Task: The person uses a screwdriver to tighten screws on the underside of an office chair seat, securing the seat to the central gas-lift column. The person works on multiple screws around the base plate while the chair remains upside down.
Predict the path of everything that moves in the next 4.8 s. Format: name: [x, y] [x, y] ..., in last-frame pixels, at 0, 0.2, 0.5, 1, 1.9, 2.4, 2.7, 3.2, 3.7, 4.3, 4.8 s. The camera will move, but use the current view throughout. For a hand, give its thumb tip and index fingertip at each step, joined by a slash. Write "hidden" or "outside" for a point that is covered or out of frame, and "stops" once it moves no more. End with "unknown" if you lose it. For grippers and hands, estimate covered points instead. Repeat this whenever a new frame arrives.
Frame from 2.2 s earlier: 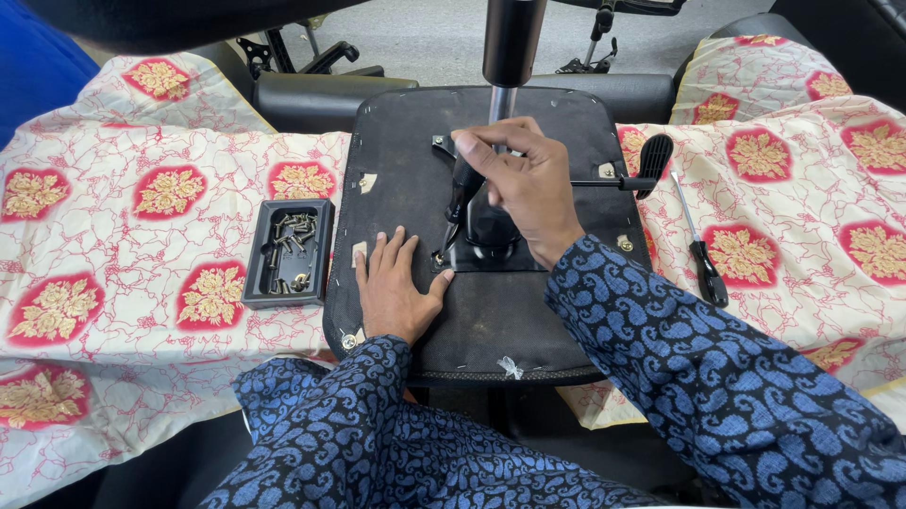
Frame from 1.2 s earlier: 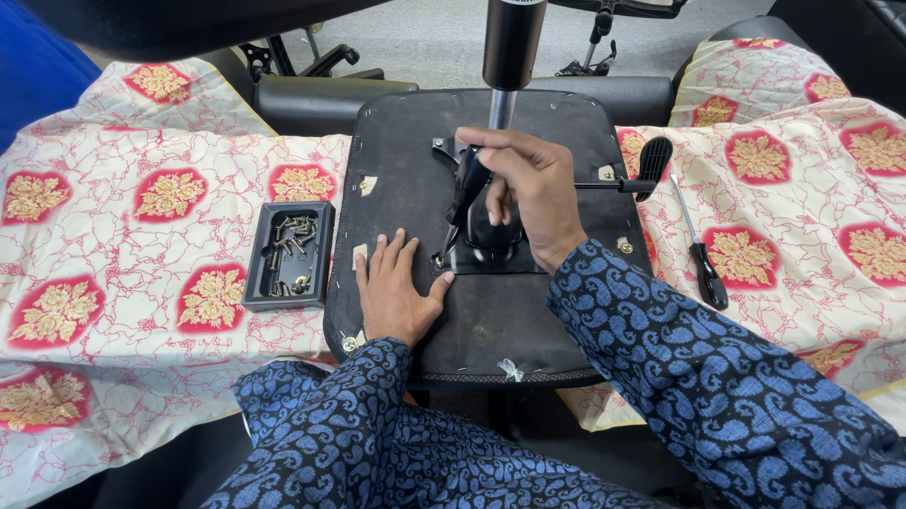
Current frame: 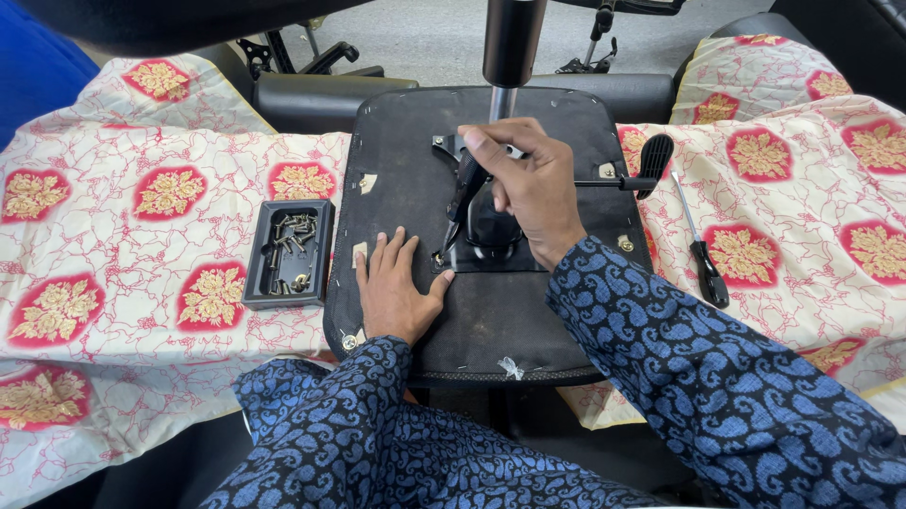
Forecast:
right hand: [474, 142]/[464, 137] [468, 151]/[468, 128] [495, 144]/[470, 128] [499, 144]/[473, 118] [471, 140]/[466, 127] [485, 138]/[470, 128] [468, 147]/[468, 124] [469, 140]/[468, 129] [478, 142]/[470, 131] [476, 139]/[468, 127] [490, 144]/[478, 124]

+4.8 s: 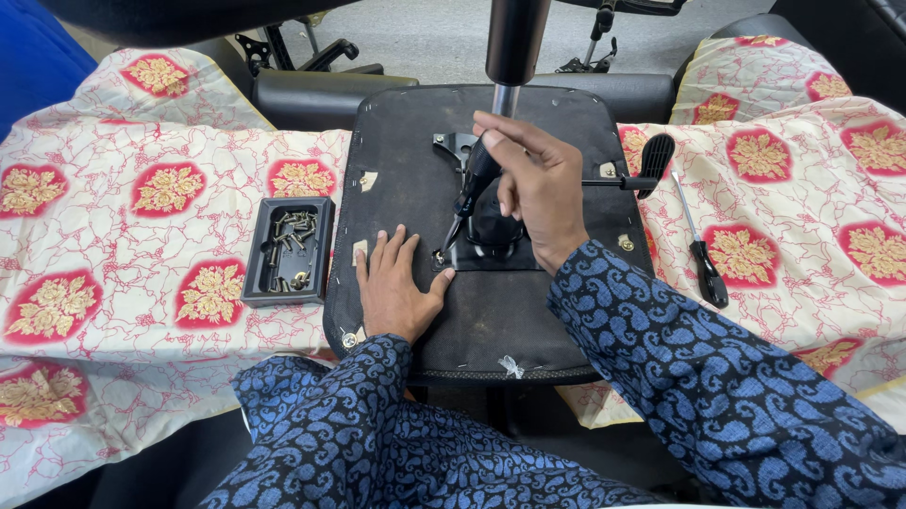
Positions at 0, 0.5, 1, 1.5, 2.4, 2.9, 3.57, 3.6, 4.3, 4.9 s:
black-handled screwdriver: [470, 194] [468, 191] [465, 188] [471, 188] [470, 194] [467, 196] [469, 195] [469, 196] [500, 202] [558, 280]
left hand: [452, 274]/[413, 237] [452, 273]/[412, 236] [451, 274]/[413, 237] [452, 274]/[414, 236] [453, 272]/[414, 237] [454, 271]/[415, 237] [455, 270]/[415, 237] [455, 269]/[415, 237] [449, 256]/[418, 238] [441, 256]/[420, 240]
right hand: [492, 141]/[480, 121] [497, 138]/[480, 121] [496, 142]/[477, 114] [490, 138]/[480, 118] [477, 141]/[479, 120] [482, 134]/[479, 120] [486, 137]/[483, 116] [487, 137]/[484, 115] [565, 155]/[570, 139] [615, 255]/[612, 251]

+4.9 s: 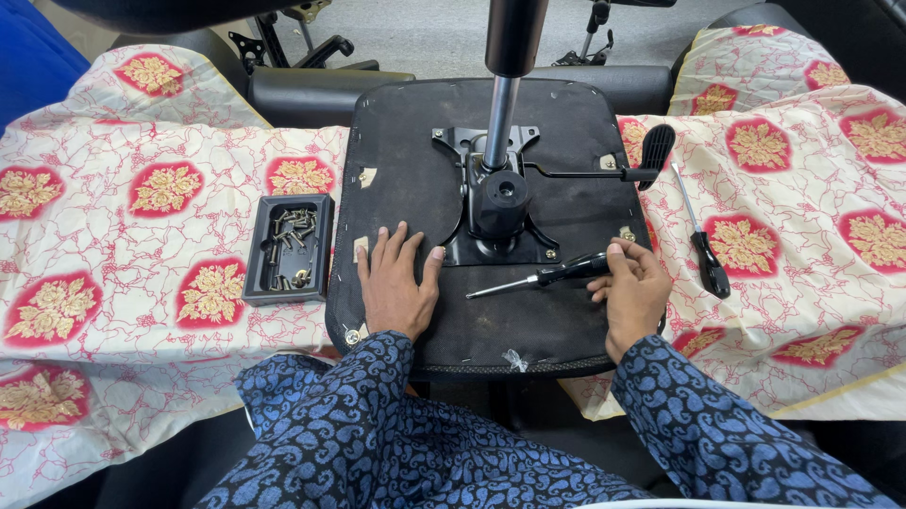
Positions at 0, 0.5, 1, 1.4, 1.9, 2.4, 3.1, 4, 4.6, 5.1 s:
left hand: [439, 252]/[418, 236] [446, 265]/[417, 233] [436, 267]/[415, 234] stops
right hand: [614, 248]/[610, 244] [539, 242]/[545, 235] [433, 257]/[442, 250] [440, 256]/[428, 245] [434, 259]/[426, 242] [430, 257]/[435, 248] [432, 278]/[418, 254] [430, 266]/[414, 252] [432, 270]/[427, 265] [436, 260]/[431, 250]

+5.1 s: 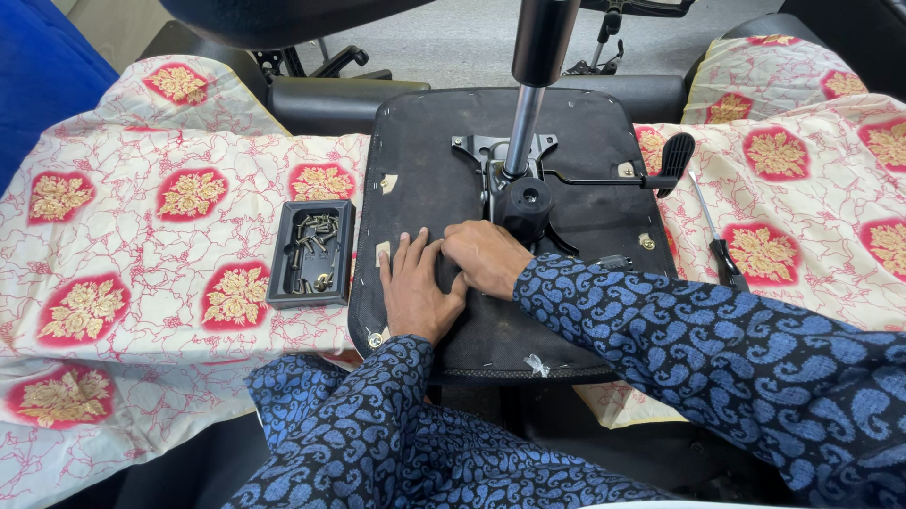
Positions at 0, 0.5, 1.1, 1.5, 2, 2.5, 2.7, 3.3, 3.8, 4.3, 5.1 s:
black-handled screwdriver: [603, 263] [603, 263] [603, 263] [603, 263] [603, 263] [603, 263] [600, 272] [677, 236] [677, 208] [661, 205] [647, 189]
left hand: [464, 278]/[440, 241] [466, 278]/[440, 240] [431, 259]/[423, 248] [315, 251]/[313, 251] [332, 246]/[330, 243] [514, 260]/[501, 246] [563, 296]/[547, 264] [616, 267]/[598, 248] [568, 295]/[557, 248] stops
right hand: [461, 266]/[456, 256] [464, 262]/[460, 253] [434, 246]/[432, 238] [377, 253]/[375, 247] [406, 254]/[399, 250] [554, 263]/[553, 250] [612, 271]/[607, 238] [637, 208]/[677, 175] [624, 191]/[670, 154] [601, 195]/[636, 157] [608, 164]/[616, 136]

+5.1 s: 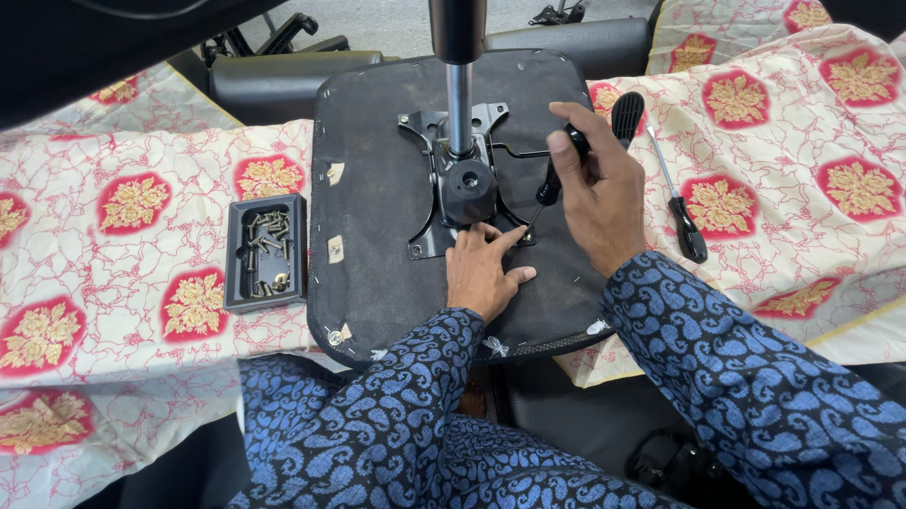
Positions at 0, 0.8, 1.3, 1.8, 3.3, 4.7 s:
black-handled screwdriver: [552, 181] [554, 164] [533, 147] [506, 126] [530, 132] [519, 190]
brass screw: [527, 236] [525, 232] [519, 226] [505, 218] [514, 226] [506, 247]
right hand: [552, 141]/[557, 111] [572, 132]/[575, 117] [567, 132]/[563, 115] [566, 138]/[555, 115] [565, 136]/[565, 127] [579, 136]/[565, 120]

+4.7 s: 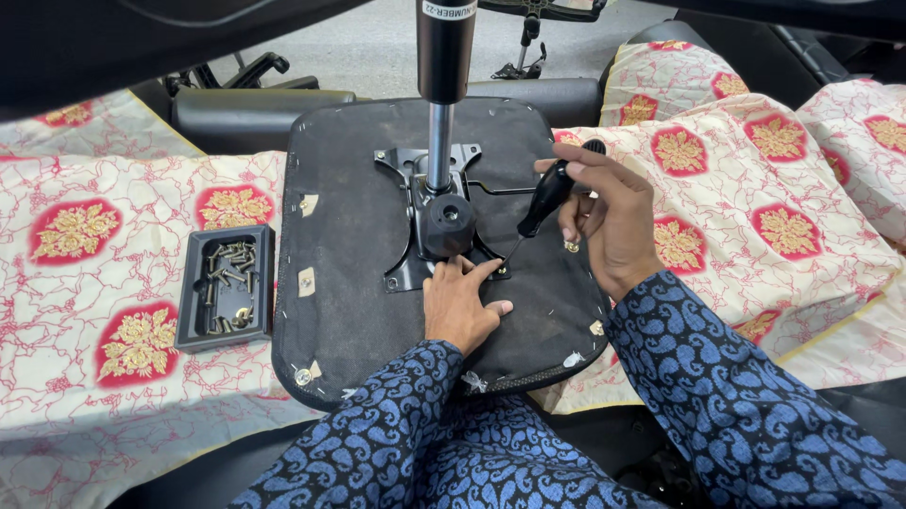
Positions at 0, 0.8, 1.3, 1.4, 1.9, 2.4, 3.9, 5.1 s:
right hand: [572, 167]/[556, 153] [581, 145]/[573, 143] [585, 151]/[568, 142] [580, 149]/[573, 141] [590, 157]/[572, 147] [591, 152]/[574, 143] [560, 151]/[557, 137] [537, 136]/[563, 165]

